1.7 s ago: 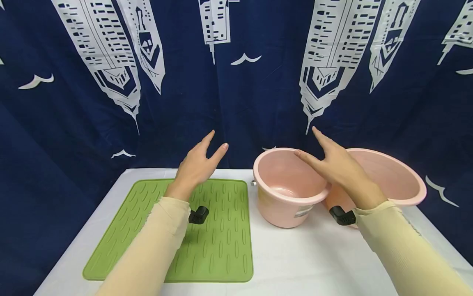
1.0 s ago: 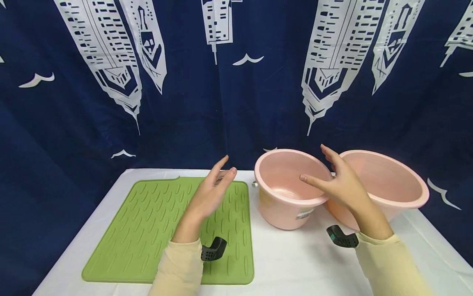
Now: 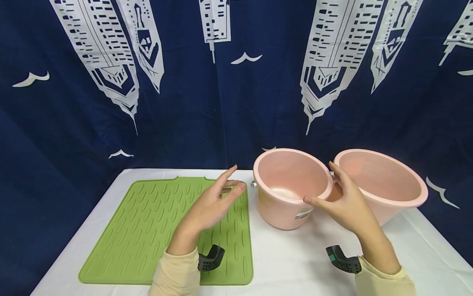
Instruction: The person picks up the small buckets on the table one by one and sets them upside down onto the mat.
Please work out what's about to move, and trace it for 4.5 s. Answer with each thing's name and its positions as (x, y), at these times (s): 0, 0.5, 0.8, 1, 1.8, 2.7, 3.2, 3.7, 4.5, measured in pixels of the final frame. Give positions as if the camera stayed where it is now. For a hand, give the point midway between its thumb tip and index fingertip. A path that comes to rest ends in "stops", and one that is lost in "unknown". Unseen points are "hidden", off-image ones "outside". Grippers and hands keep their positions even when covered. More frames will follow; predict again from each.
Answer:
small pink plastic bucket: (290, 187) (290, 187) (290, 187) (290, 187) (291, 189) (289, 186) (286, 179) (273, 180) (264, 181)
right hand: (324, 179) (321, 182) (321, 183) (320, 186) (323, 187) (319, 185) (318, 182) (307, 185) (295, 190)

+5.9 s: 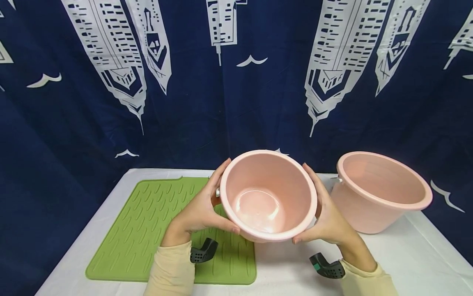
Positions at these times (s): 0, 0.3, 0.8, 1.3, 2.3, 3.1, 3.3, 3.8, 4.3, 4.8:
small pink plastic bucket: (268, 196) (271, 194) (279, 186) (281, 183) (275, 183) (258, 183) (258, 185) (264, 196) (265, 207) (262, 212)
left hand: (240, 192) (241, 187) (240, 185) (247, 193) (245, 191) (231, 183) (233, 184) (241, 192) (246, 198) (248, 201)
right hand: (306, 202) (308, 198) (318, 189) (328, 185) (328, 185) (323, 182) (323, 184) (315, 191) (310, 193) (302, 198)

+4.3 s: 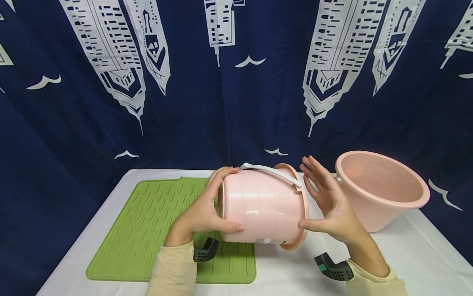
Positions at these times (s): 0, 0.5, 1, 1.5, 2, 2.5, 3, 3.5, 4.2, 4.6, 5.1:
left hand: (244, 197) (246, 201) (247, 200) (245, 200) (250, 200) (257, 201) (258, 201) (259, 202) (261, 204) (261, 201) (246, 194)
right hand: (308, 192) (300, 197) (297, 197) (294, 198) (289, 200) (285, 202) (276, 208) (273, 211) (272, 213) (273, 211) (275, 207)

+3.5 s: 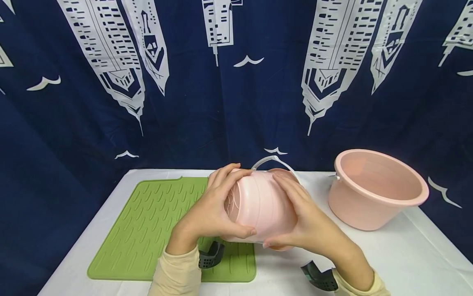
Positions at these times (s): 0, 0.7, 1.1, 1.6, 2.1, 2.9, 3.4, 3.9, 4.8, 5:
small pink plastic bucket: (260, 206) (259, 207) (259, 206) (257, 201) (258, 195) (257, 191) (264, 199) (264, 200) (212, 190) (188, 194)
left hand: (258, 201) (260, 202) (260, 200) (245, 193) (235, 191) (236, 186) (246, 195) (247, 197) (201, 191) (174, 190)
right hand: (272, 209) (271, 212) (272, 210) (274, 205) (281, 199) (282, 198) (293, 203) (287, 202) (297, 197) (301, 196)

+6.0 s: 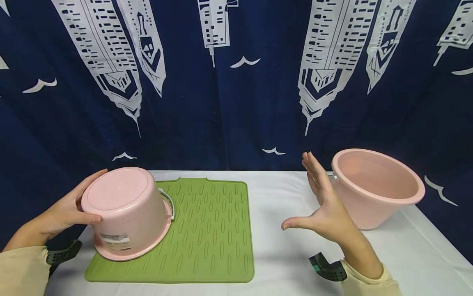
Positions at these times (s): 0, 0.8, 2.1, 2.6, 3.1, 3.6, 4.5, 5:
small pink plastic bucket: (374, 187) (374, 187) (374, 187) (368, 185) (365, 183) (357, 182) (304, 177) (285, 178)
left hand: (110, 194) (109, 174) (218, 180) (222, 187) (231, 186) (231, 191) (254, 192) (250, 189)

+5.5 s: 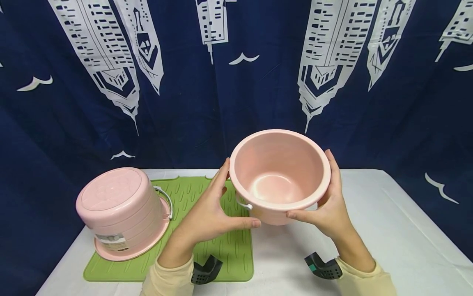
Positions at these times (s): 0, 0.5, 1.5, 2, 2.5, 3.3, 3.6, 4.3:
small pink plastic bucket: (279, 177) (260, 174) (258, 193) (260, 209) (259, 210) (268, 188) (270, 184) (278, 176)
left hand: (250, 185) (237, 181) (225, 188) (227, 198) (226, 198) (224, 178) (226, 180) (238, 188)
right hand: (313, 183) (299, 184) (321, 185) (310, 201) (304, 204) (309, 188) (312, 186) (327, 177)

